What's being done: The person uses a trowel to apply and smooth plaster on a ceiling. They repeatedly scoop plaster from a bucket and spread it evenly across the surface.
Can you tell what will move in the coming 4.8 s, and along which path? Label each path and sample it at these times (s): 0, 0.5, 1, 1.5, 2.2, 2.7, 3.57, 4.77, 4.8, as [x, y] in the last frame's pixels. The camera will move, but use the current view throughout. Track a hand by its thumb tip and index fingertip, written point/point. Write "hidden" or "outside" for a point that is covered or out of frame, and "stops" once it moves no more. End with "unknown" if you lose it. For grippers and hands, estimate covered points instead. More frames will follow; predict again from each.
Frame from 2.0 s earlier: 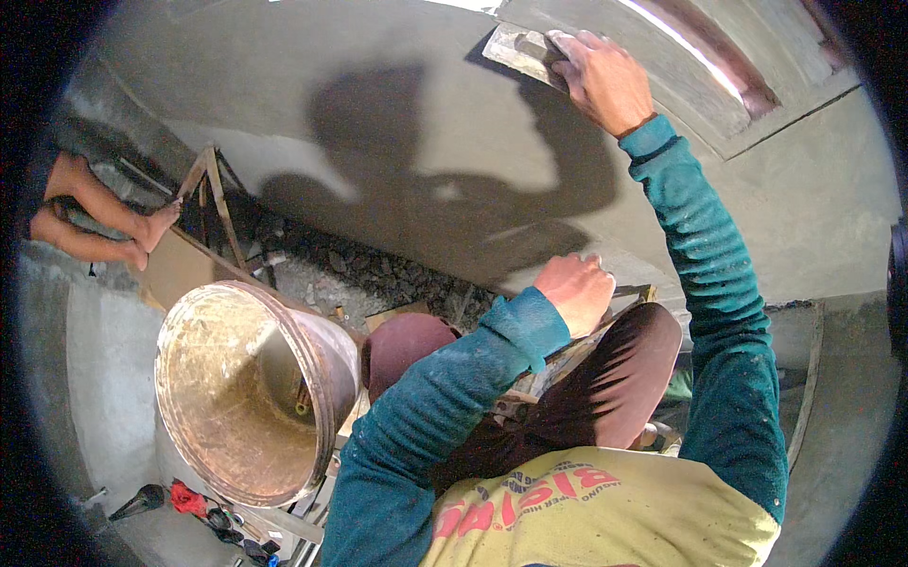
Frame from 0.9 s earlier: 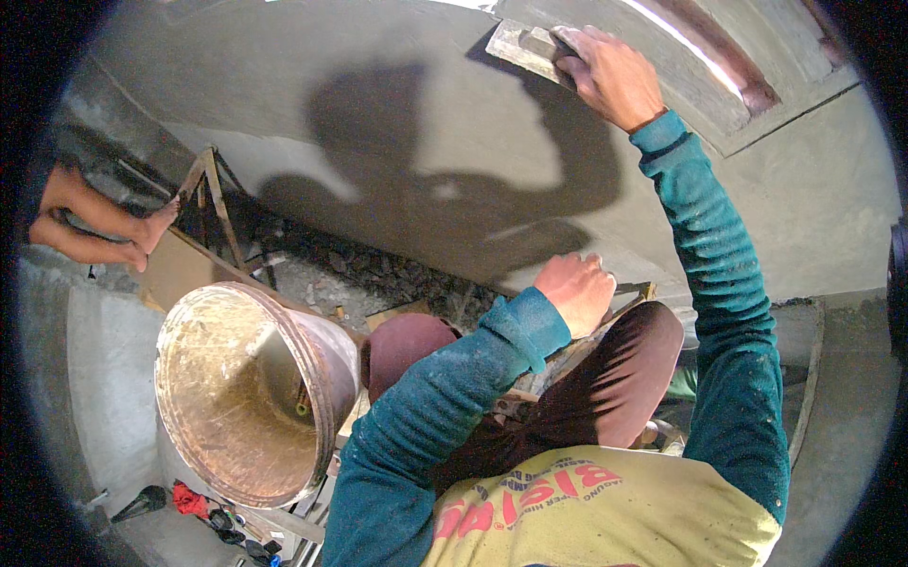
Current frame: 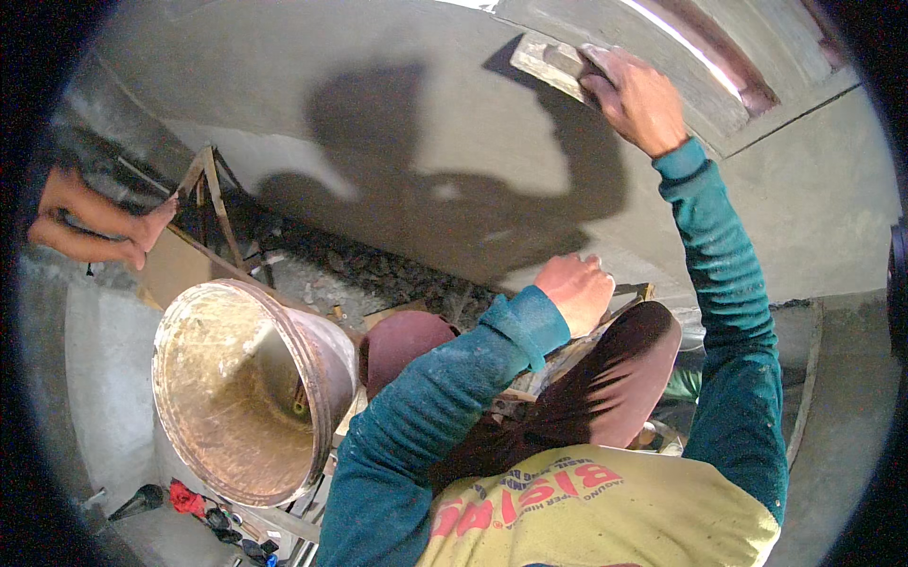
rectangular plastering trowel: [572, 75] [551, 62] [642, 117] [582, 75] [677, 138] [678, 152] [703, 161] [732, 211] [732, 219]
left hand: [590, 303]/[589, 291] [589, 301]/[589, 290] [586, 304]/[593, 287] [584, 302]/[589, 289] [584, 314]/[585, 288] [591, 319]/[582, 292] [582, 313]/[578, 287] [579, 326]/[575, 299] [578, 327]/[574, 299]
right hand: [594, 79]/[591, 53] [566, 60]/[564, 35] [649, 123]/[651, 95] [601, 80]/[597, 53] [692, 148]/[695, 124] [694, 167]/[699, 144] [714, 172]/[718, 156] [740, 223]/[742, 207] [742, 229]/[741, 215]

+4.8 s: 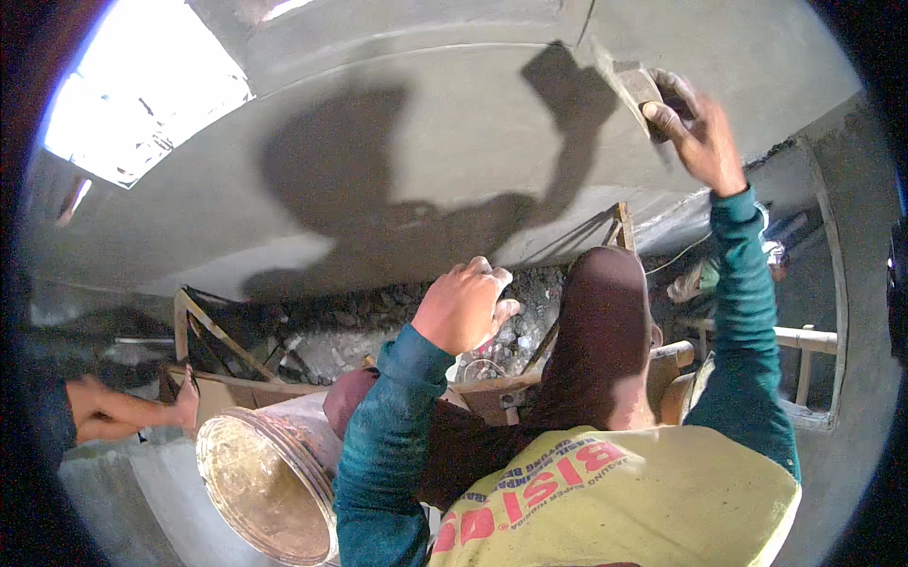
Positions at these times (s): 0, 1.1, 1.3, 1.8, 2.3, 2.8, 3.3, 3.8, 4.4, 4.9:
rectangular plastering trowel: [633, 102] [515, 65] [512, 65] [502, 64] [523, 67] [515, 65] [480, 65] [494, 82] [527, 72] [530, 67]
left hand: [513, 308]/[502, 280] [441, 296]/[428, 270] [441, 296]/[430, 270] [448, 298]/[438, 272] [451, 297]/[441, 271] [451, 296]/[441, 270] [452, 298]/[441, 275] [448, 308]/[434, 279] [464, 301]/[455, 271] [462, 302]/[451, 273]
right hand: [648, 107]/[644, 90] [501, 84]/[510, 60] [515, 75]/[521, 55] [499, 70]/[510, 50] [508, 84]/[522, 59] [505, 80]/[510, 57] [464, 77]/[490, 49] [492, 102]/[500, 76] [553, 83]/[532, 44] [559, 80]/[530, 37]

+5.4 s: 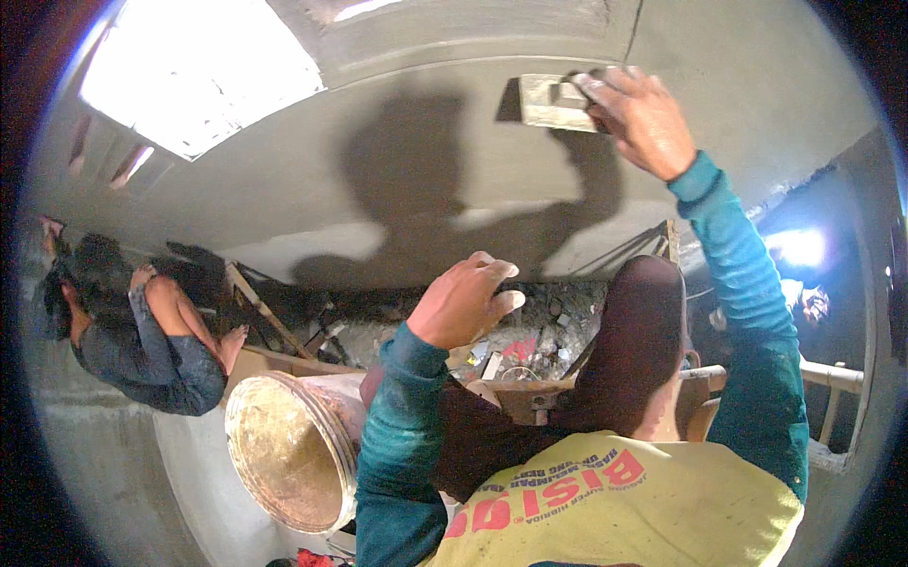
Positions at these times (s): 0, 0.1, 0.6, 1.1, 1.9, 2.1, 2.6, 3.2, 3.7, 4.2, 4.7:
rectangular plastering trowel: [577, 105] [539, 103] [496, 83] [626, 89] [463, 81] [507, 76] [520, 90] [471, 124] [435, 117] [410, 108] [406, 107]
left hand: [516, 299]/[508, 273] [520, 299]/[510, 272] [514, 298]/[506, 271] [510, 298]/[500, 272] [516, 299]/[505, 272] [514, 297]/[503, 270] [519, 308]/[510, 280] [521, 331]/[512, 305] stops
right hand: [610, 113]/[583, 74] [570, 114]/[535, 76] [518, 89]/[485, 55] [644, 97]/[629, 61] [481, 75]/[454, 51] [538, 75]/[519, 49] [544, 107]/[518, 77] [483, 143]/[462, 130] [450, 133]/[421, 121] [427, 126]/[395, 114] [408, 129]/[385, 120]

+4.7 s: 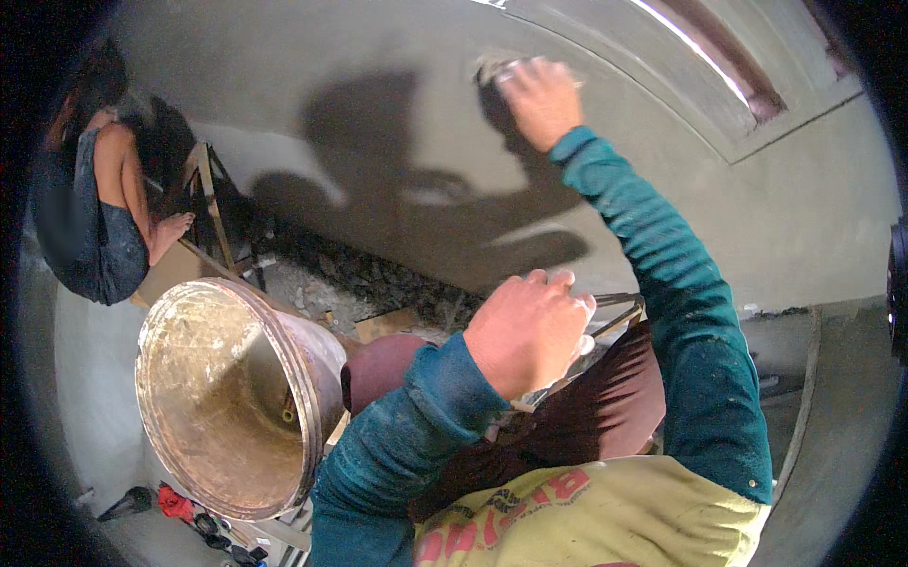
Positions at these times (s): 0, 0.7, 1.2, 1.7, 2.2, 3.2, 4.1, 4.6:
rectangular plastering trowel: [528, 77] [692, 150] [666, 138] [622, 132] [550, 143] [753, 312] [663, 493] [662, 488]
left hand: [585, 341]/[574, 311] [576, 357]/[581, 318] [569, 354]/[569, 306] [553, 364]/[567, 317] [570, 354]/[569, 310] [546, 377]/[552, 316] [562, 313]/[534, 279] [560, 325]/[545, 294]
right hand: [515, 96]/[500, 74] [682, 182]/[693, 150] [655, 169]/[670, 134] [624, 165]/[624, 128] [541, 167]/[536, 148] [769, 274]/[755, 254] [676, 487]/[670, 484] [674, 480]/[667, 480]

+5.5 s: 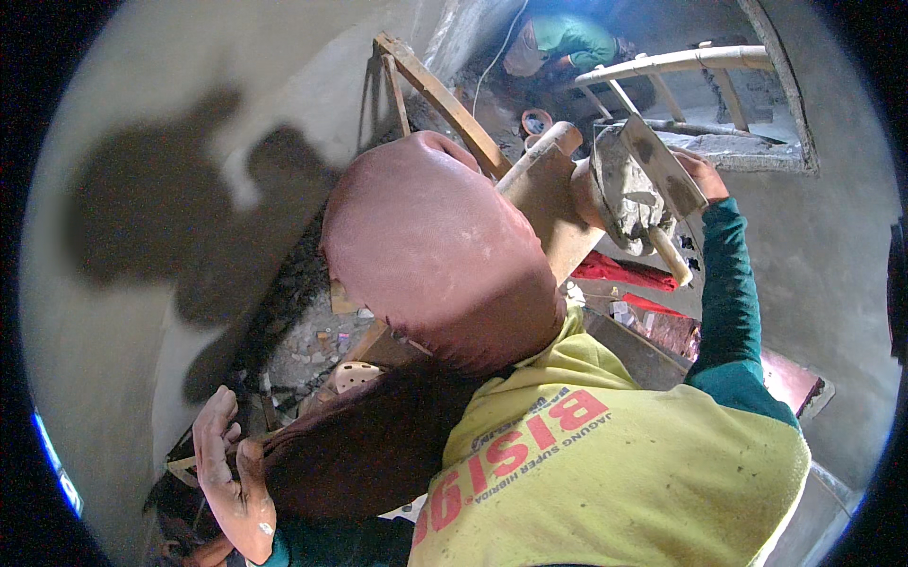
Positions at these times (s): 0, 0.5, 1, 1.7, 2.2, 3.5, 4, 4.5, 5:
rectangular plastering trowel: [661, 170] [643, 176] [624, 136] [101, 194] [69, 178] [75, 230] [79, 232] [45, 220] [60, 194]
left hand: [247, 436]/[225, 399] [239, 431]/[223, 396] [257, 437]/[232, 401] [297, 480]/[256, 450] [308, 491]/[257, 459] [312, 496]/[263, 468] stops
right hand: [668, 176]/[661, 152] [647, 185]/[639, 166] [642, 133]/[628, 121] [124, 191]/[93, 181] [94, 168]/[68, 186] [92, 233]/[69, 247] [99, 237]/[76, 257] unknown

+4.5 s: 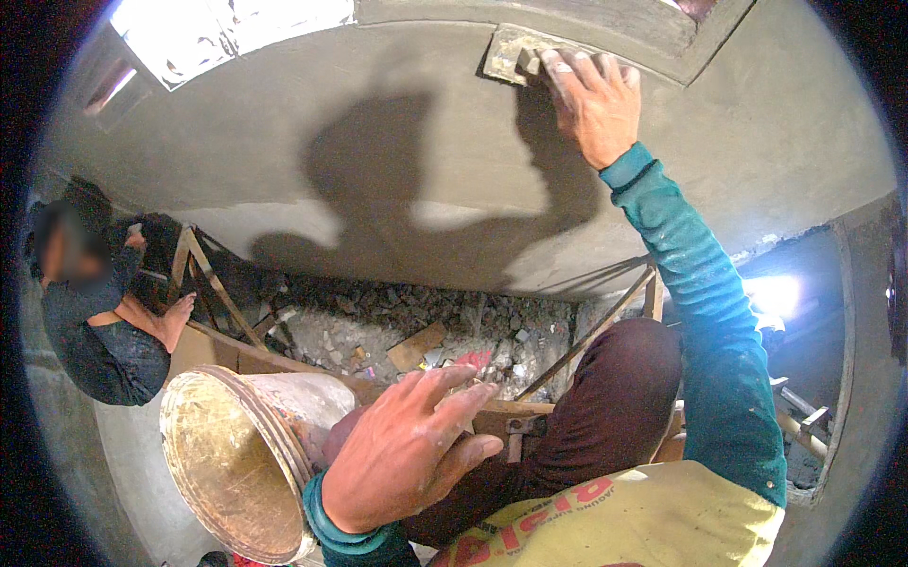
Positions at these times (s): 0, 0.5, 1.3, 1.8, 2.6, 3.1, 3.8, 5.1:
rectangular plastering trowel: [556, 65] [580, 85] [569, 83] [571, 89] [582, 83] [528, 154] [680, 112] [753, 411]
left hand: [488, 446]/[492, 388] [487, 444]/[492, 384] [487, 455]/[490, 392] [486, 454]/[488, 392] [483, 449]/[483, 389] [474, 446]/[473, 388] [484, 420]/[483, 367] [526, 341]/[492, 306]
right hand: [562, 91]/[543, 51] [585, 118]/[563, 76] [571, 102]/[581, 74] [573, 120]/[553, 82] [583, 110]/[591, 78] [527, 183]/[522, 153] [684, 142]/[676, 101] [761, 403]/[757, 394]

